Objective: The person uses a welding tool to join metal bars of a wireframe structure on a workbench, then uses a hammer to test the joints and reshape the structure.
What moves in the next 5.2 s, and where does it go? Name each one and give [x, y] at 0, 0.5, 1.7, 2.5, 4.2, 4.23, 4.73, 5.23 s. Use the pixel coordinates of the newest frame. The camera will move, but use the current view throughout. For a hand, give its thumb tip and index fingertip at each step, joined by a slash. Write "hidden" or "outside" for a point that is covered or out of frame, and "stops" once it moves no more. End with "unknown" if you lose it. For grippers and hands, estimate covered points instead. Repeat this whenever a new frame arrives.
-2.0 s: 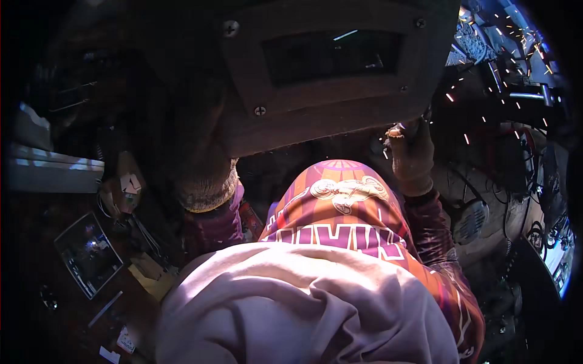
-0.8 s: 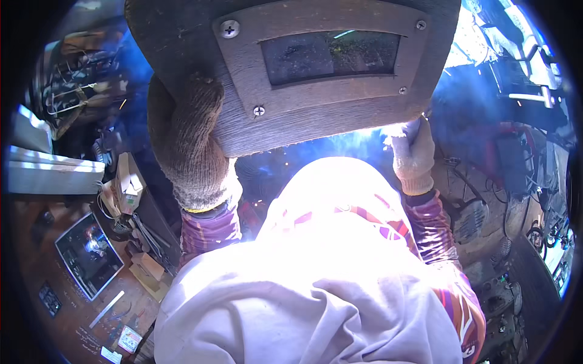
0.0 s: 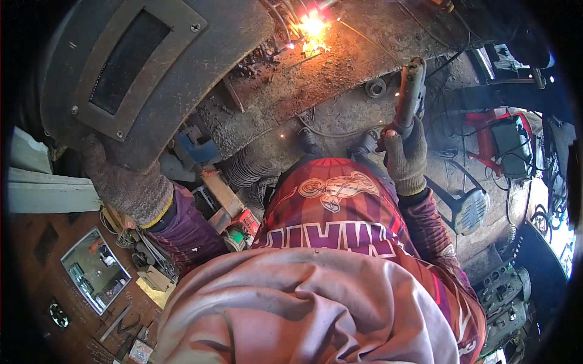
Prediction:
handheld welding shield: [141, 66] [155, 63] [156, 57] [146, 67] [361, 91] [359, 91] [387, 78] [400, 16]
welding electrode holder with rod: [410, 96] [400, 93] [399, 90] [396, 97] hidden hidden hidden hidden
left hand: [115, 133]/[93, 124] [103, 144]/[95, 130] [100, 134]/[99, 122] [95, 142]/[99, 127] [323, 114]/[313, 84] [322, 111]/[312, 83] [353, 80]/[343, 62] [393, 21]/[370, 8]

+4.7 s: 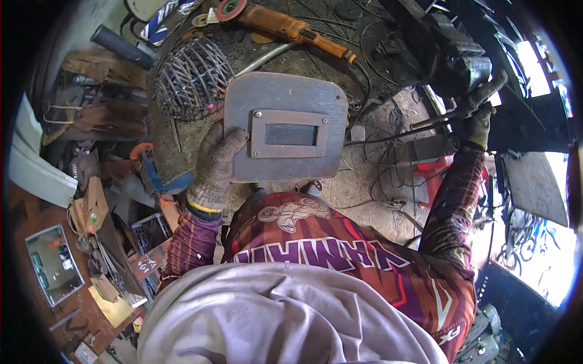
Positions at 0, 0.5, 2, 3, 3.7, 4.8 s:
handheld welding shield: [287, 129] [308, 74] [380, 46] stops
curved metal wireframe basket: [192, 79] [192, 79] [202, 86] [197, 95] [176, 88] [133, 153]
left hand: [241, 133]/[244, 118] [266, 85]/[265, 73] [224, 46]/[223, 35] [232, 83]/[218, 68] [179, 44]/[188, 43] [95, 134]/[106, 133]
right hand: [476, 99]/[478, 92] [481, 119]/[480, 114] [411, 91]/[433, 104] [350, 145]/[352, 136] [346, 143]/[348, 133] [245, 65]/[262, 63]

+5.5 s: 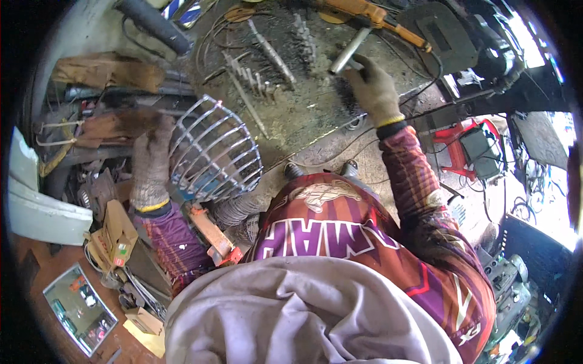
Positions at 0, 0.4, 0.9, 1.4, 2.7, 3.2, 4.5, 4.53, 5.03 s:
curved metal wireframe basket: [215, 151] [233, 166] [242, 180] [254, 177] [262, 176] [261, 175] [256, 179] [257, 178] [262, 175]
metal chipping hammer: [240, 93] [240, 93] [240, 93] [237, 91] [256, 155] [252, 152] [250, 166] [251, 163] [254, 162]
left hand: [166, 120]/[171, 127] [189, 162]/[175, 156] [204, 181]/[208, 187] [212, 164]/[228, 170] [220, 163]/[230, 161] stops
right hand: [348, 69]/[356, 58] [351, 77]/[353, 67] [252, 111]/[260, 99] [260, 114]/[255, 104] [285, 170]/[285, 157] [275, 175]/[276, 160] [274, 185]/[279, 170] stops

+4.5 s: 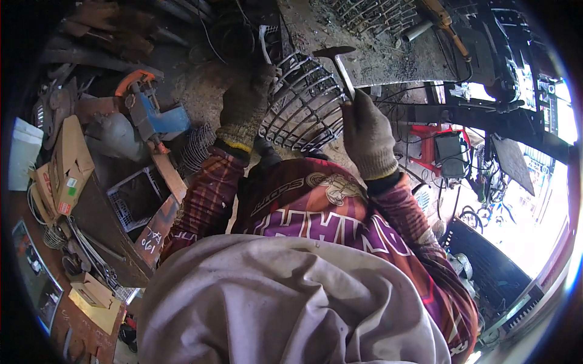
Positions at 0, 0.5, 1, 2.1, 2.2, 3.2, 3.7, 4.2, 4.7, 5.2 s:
metal chipping hammer: [343, 73] [348, 73] [346, 72] [393, 109] [391, 108] [371, 99] [379, 95] [367, 102] [391, 112] [364, 104]
left hand: [270, 70]/[264, 80] [268, 73]/[258, 81] [269, 73]/[262, 81] [264, 80]/[249, 83] [265, 77]/[251, 85] [274, 69]/[268, 83] [279, 71]/[267, 77] [276, 73]/[266, 75] [277, 74]/[267, 78] [275, 78]/[262, 78]
right hand: [349, 107]/[354, 95] [346, 107]/[353, 94] [346, 100]/[351, 89] [384, 132]/[376, 122] [381, 132]/[375, 120] [362, 118]/[371, 98] [367, 121]/[375, 101] [365, 127]/[374, 107] [377, 129]/[383, 112] [364, 129]/[367, 116]

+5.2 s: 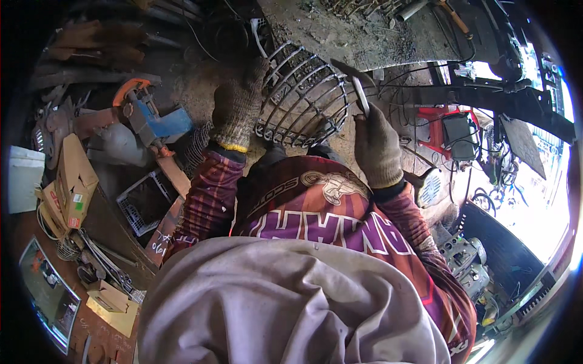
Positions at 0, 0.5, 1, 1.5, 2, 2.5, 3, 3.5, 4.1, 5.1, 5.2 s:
curved metal wireframe basket: [302, 96] [301, 91] [285, 87] [294, 92] [295, 93] [295, 92] [297, 90] [299, 91] [298, 91] [284, 91] [284, 91]
metal chipping hammer: [360, 91] [387, 95] [396, 107] [380, 118] [369, 105] [366, 109] [369, 100] [370, 100] [373, 99] [380, 115] [380, 119]
left hand: [262, 72]/[251, 73] [257, 72]/[257, 73] [226, 69]/[229, 75] [246, 64]/[240, 72] [249, 63]/[241, 70] [247, 61]/[244, 71] [248, 59]/[247, 72] [251, 59]/[250, 69] [248, 61]/[249, 73] [228, 65]/[226, 73] [229, 65]/[225, 72]
right hand: [362, 118]/[365, 104] [376, 121]/[373, 107] [386, 128]/[381, 114] [370, 130]/[374, 112] [366, 128]/[370, 116] [362, 124]/[366, 107] [360, 119]/[365, 104] [361, 122]/[366, 107] [362, 124]/[366, 110] [371, 135]/[373, 121] [367, 134]/[371, 119]

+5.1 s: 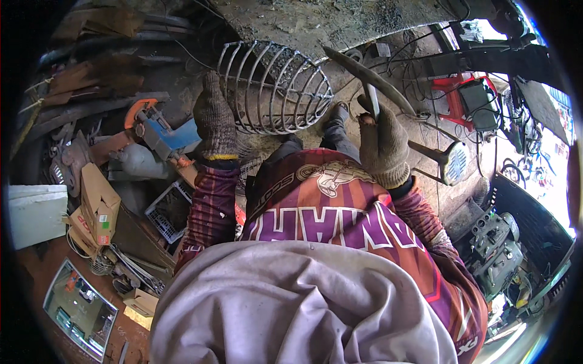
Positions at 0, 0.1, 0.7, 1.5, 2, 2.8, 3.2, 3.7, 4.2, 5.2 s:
curved metal wireframe basket: [275, 88] [275, 88] [275, 87] [274, 88] [269, 88] [263, 88] [262, 89] [262, 89] [262, 90] [224, 62]
metal chipping hammer: [372, 95] [373, 99] [356, 98] [350, 93] [374, 93] [360, 99] [336, 88] [348, 94] [343, 97] [412, 31]
left hand: [211, 75]/[216, 82] [213, 75]/[215, 81] [211, 74]/[212, 81] [212, 74]/[214, 82] [201, 79]/[213, 85] [200, 83]/[215, 95] [192, 90]/[217, 96] [191, 90]/[213, 94] [192, 99]/[212, 101] [141, 63]/[143, 60]
right hand: [365, 119]/[366, 103] [361, 118]/[363, 101] [353, 113]/[357, 97] [357, 121]/[360, 105] [369, 119]/[368, 106] [351, 116]/[354, 98] [346, 113]/[350, 95] [353, 121]/[354, 104] [353, 119]/[354, 103] [403, 40]/[401, 36]

